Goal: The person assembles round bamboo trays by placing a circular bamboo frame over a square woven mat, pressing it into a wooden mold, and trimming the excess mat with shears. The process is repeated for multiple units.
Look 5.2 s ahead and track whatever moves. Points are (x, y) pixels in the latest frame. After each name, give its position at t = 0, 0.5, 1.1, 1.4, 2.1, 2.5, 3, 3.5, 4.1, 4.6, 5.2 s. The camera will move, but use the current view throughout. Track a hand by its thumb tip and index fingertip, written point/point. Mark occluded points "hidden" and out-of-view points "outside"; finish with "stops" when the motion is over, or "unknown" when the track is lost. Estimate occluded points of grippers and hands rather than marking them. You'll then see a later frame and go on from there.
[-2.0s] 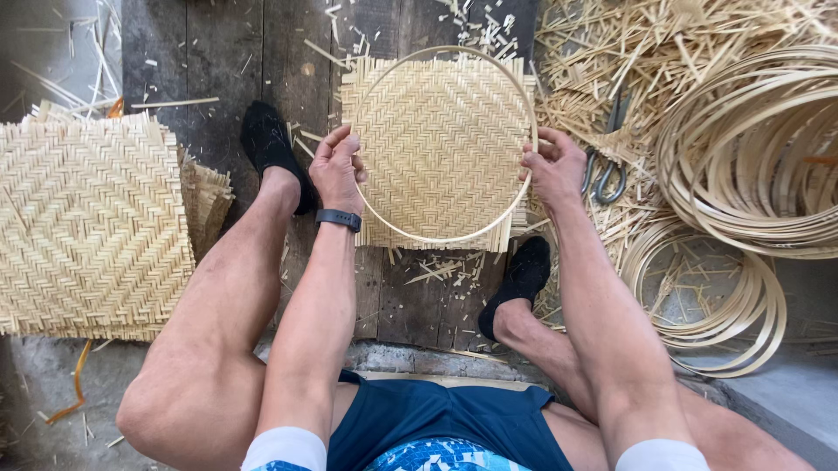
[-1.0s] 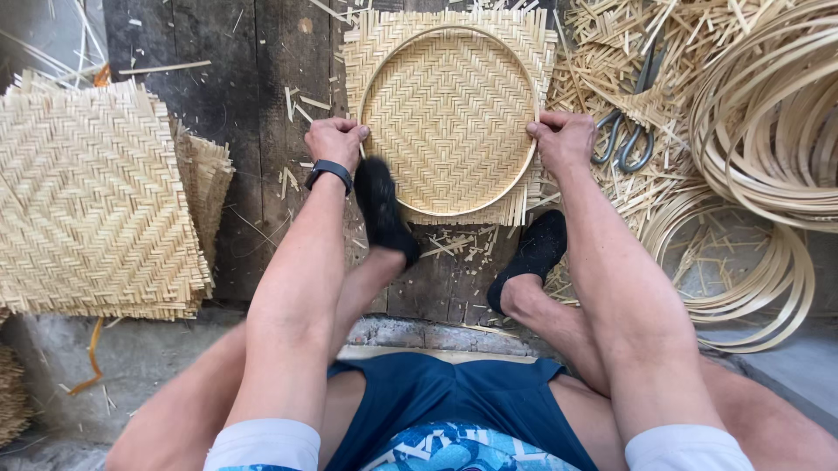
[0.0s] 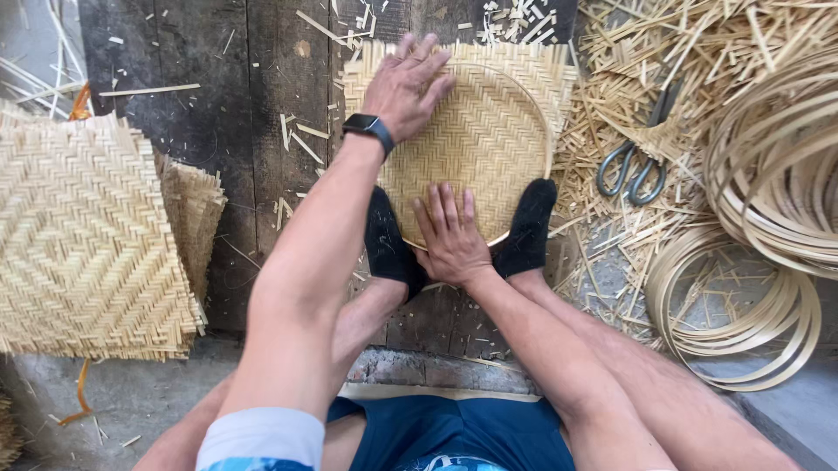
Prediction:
round bamboo hoop: (461, 157) (457, 158) (451, 169) (449, 175) (455, 177) (454, 184) (452, 170) (438, 173) (468, 175) (468, 196) (482, 216)
woven bamboo mat: (458, 150) (455, 157) (450, 170) (449, 176) (454, 178) (452, 186) (452, 165) (438, 169) (385, 231) (404, 261) (395, 225)
round wooden mold: hidden hidden hidden hidden hidden hidden hidden hidden (469, 175) (468, 195) (482, 216)
left hand: (448, 74)/(444, 49) (450, 69)/(449, 68) (442, 74)/(434, 91) (440, 77)/(430, 95) (397, 65)/(390, 50) (364, 125)/(379, 166) (355, 125)/(333, 130) (340, 155)/(347, 161) (342, 138)/(381, 146) (468, 213)/(417, 191) (456, 217)/(448, 176)
right hand: (414, 251)/(416, 196) (450, 138)/(461, 105) (523, 99)/(515, 116) (517, 103)/(508, 123) (413, 68)/(422, 85) (375, 101)/(410, 109) (603, 182)/(614, 173) (534, 193)/(539, 186) (592, 154)/(546, 154) (468, 183)/(468, 136) (522, 192)/(531, 167)

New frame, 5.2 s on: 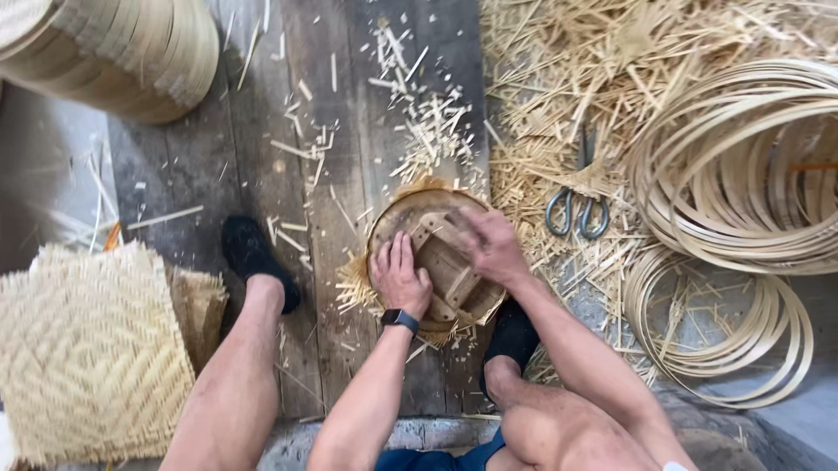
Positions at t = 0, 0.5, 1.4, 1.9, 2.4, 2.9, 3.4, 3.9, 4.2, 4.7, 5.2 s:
round bamboo hoop: (436, 259) (430, 257) (422, 241) (427, 238) (426, 244) stops
woven bamboo mat: (360, 281) (348, 263) (348, 211) (354, 197) (371, 183) (392, 171) (411, 165) (438, 164) (439, 167) (456, 173) (371, 203)
round wooden mold: (436, 259) (430, 257) (422, 241) (427, 238) (426, 244) stops
metal shears: (581, 190) (574, 194) (547, 250) (523, 233) (523, 221) (526, 211) (512, 205) (506, 210) (492, 205) (488, 199) (480, 194)
left hand: (416, 265)/(400, 229) (472, 241)/(411, 214) (469, 255)/(429, 210) (470, 260)/(438, 211) (465, 274)/(447, 217) (460, 283)/(459, 226) (448, 294)/(463, 237) (466, 251)/(416, 226) (468, 258)/(422, 223) (468, 272)/(431, 223) (458, 290)/(441, 231)
right hand: (465, 231)/(468, 208) (560, 234)/(581, 220) (537, 260)/(554, 261) (531, 245)/(546, 250) (532, 226)/(551, 227) (525, 218)/(544, 215) (517, 222)/(544, 209) (542, 229)/(544, 219) (522, 224)/(519, 202) (513, 206)/(520, 200) (517, 212)/(520, 196)

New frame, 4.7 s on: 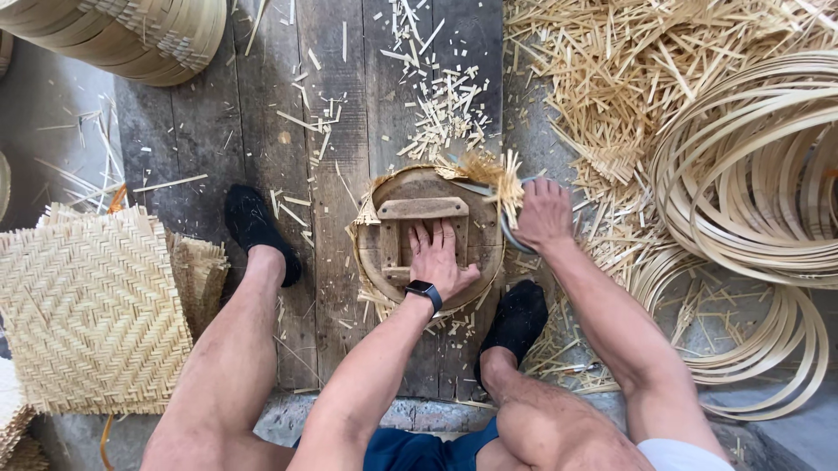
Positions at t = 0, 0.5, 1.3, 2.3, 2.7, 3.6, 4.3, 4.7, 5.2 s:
woven bamboo mat: (471, 167) (383, 192) (420, 174) (374, 179) (398, 167) (443, 158) hidden hidden hidden
metal shears: (503, 196) (495, 190) (519, 203) (521, 203) (508, 203) (501, 193) (512, 195) (496, 187) (495, 190)
left hand: (476, 269)/(442, 216) (465, 286)/(452, 225) (456, 269)/(433, 215) (464, 277)/(451, 212) (450, 287)/(460, 225) (489, 252)/(445, 211) (468, 290)/(456, 226) (458, 298)/(456, 236) (436, 309)/(456, 248)
right hand: (528, 205)/(536, 199) (532, 211)/(536, 195) (533, 212)/(549, 213) (535, 205)/(544, 201) (517, 213)/(538, 201) (520, 191)/(529, 185) (530, 204)/(549, 206) (524, 205)/(538, 201) (505, 208)/(529, 191)

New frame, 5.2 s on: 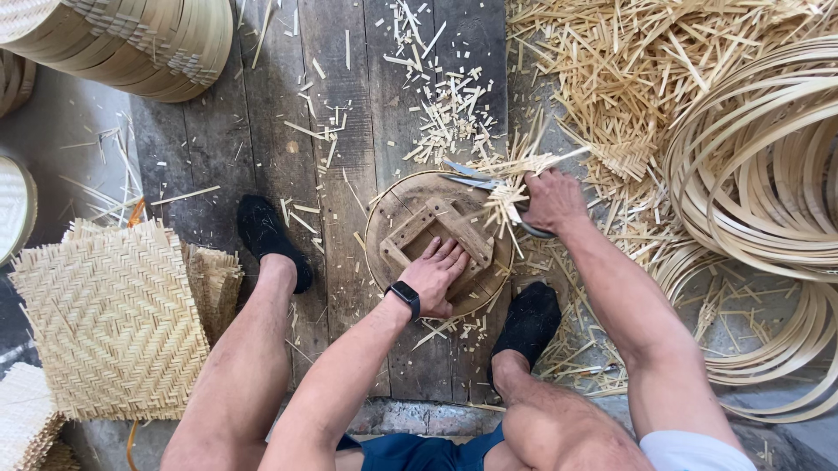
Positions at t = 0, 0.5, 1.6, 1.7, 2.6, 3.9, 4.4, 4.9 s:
round bamboo hoop: (439, 246) (441, 243) (445, 247) (444, 250) (441, 228) (430, 186) (392, 122) outside
woven bamboo mat: hidden hidden hidden hidden hidden (430, 186) (392, 122) outside
round wooden mold: (439, 246) (440, 245) (445, 249) (445, 250) (443, 227) (556, 273) (549, 287) (462, 221)
metal shears: (504, 188) (611, 162) stops
left hand: (446, 312)/(464, 250) (445, 189)/(443, 189) (381, 218)/(377, 222) (384, 219)/(380, 222) (418, 291)/(414, 295) (371, 223)/(384, 219) (393, 179)/(407, 174) (271, 268)/(235, 234)
right hand: (513, 207)/(537, 189) (584, 201)/(626, 191) (509, 263)/(514, 260) (509, 264)/(515, 262) (510, 257)/(514, 256) (626, 257)/(576, 230) (629, 274)/(580, 260) (529, 222)/(495, 211)

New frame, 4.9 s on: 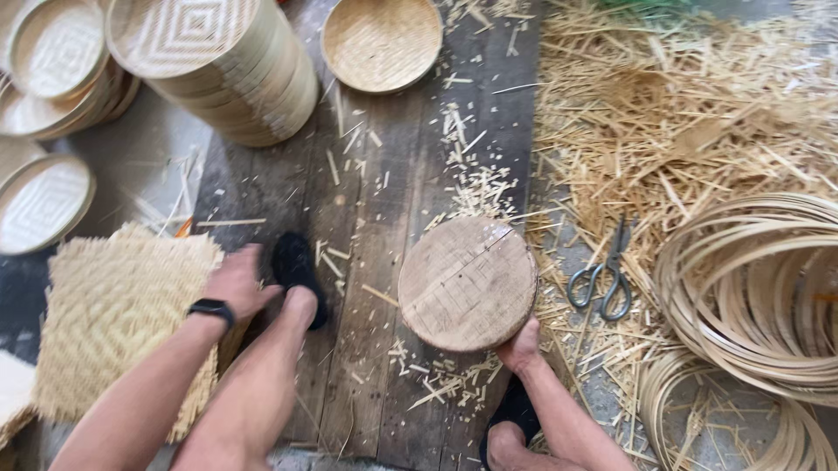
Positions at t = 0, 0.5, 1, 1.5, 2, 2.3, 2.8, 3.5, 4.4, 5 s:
round wooden mold: (467, 284) (460, 265) (457, 253) stops
square woven mat with diamond pattern: (124, 327) (80, 307) (50, 321) (82, 302) (90, 294) (97, 295) (74, 295) (91, 235) (12, 284) (121, 356)
left hand: (278, 289)/(255, 250) (170, 316)/(161, 322) (142, 285)/(136, 290) (220, 299)/(162, 292) (216, 303)/(186, 291) (217, 301)/(199, 299) (77, 302)/(74, 308) outside outside (76, 443)/(61, 452)
right hand: (525, 298)/(495, 283) (507, 310)/(488, 304) (497, 316)/(476, 329) (498, 316)/(478, 327) (497, 316)/(479, 327) (498, 316)/(481, 326) (498, 318)/(481, 326) (502, 324)/(484, 330) stops

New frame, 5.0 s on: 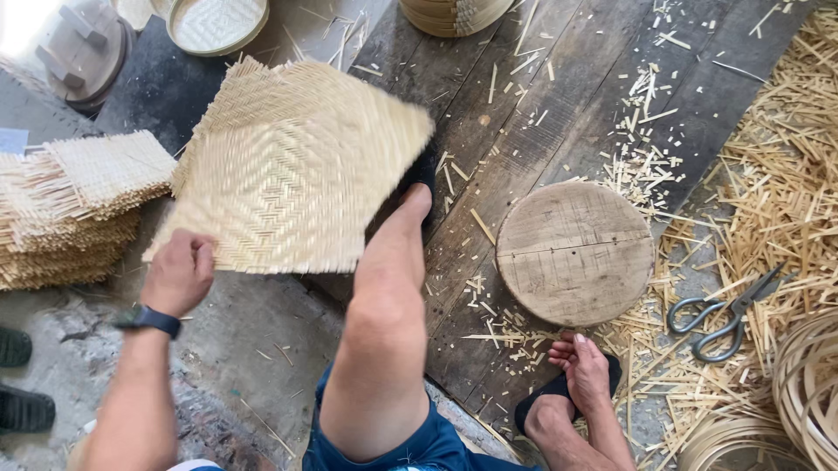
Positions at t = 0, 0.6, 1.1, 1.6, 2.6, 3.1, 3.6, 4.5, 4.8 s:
square woven mat with diamond pattern: (268, 194) (240, 195) (273, 191) (282, 181) (279, 165) (279, 165) (279, 165) hidden hidden
square woven bamboo mat: (360, 131) (353, 138) (353, 138) (370, 120) (588, 265) (620, 247) (678, 259) (582, 254) (575, 257)
left hand: (208, 246)/(196, 246) (247, 251)/(226, 256) (261, 253)/(262, 238) (268, 252)/(270, 235) (362, 206)/(373, 210) (527, 227)/(499, 214) (600, 325)/(604, 321) (513, 233)/(500, 211) (507, 234)/(479, 192)
right hand: (580, 336)/(564, 335) (577, 332)/(562, 331) (578, 301)/(570, 300) (390, 180)/(386, 179) (660, 290)/(662, 287) (601, 295)/(630, 265) (567, 295)/(586, 270) outside (824, 419)/outside

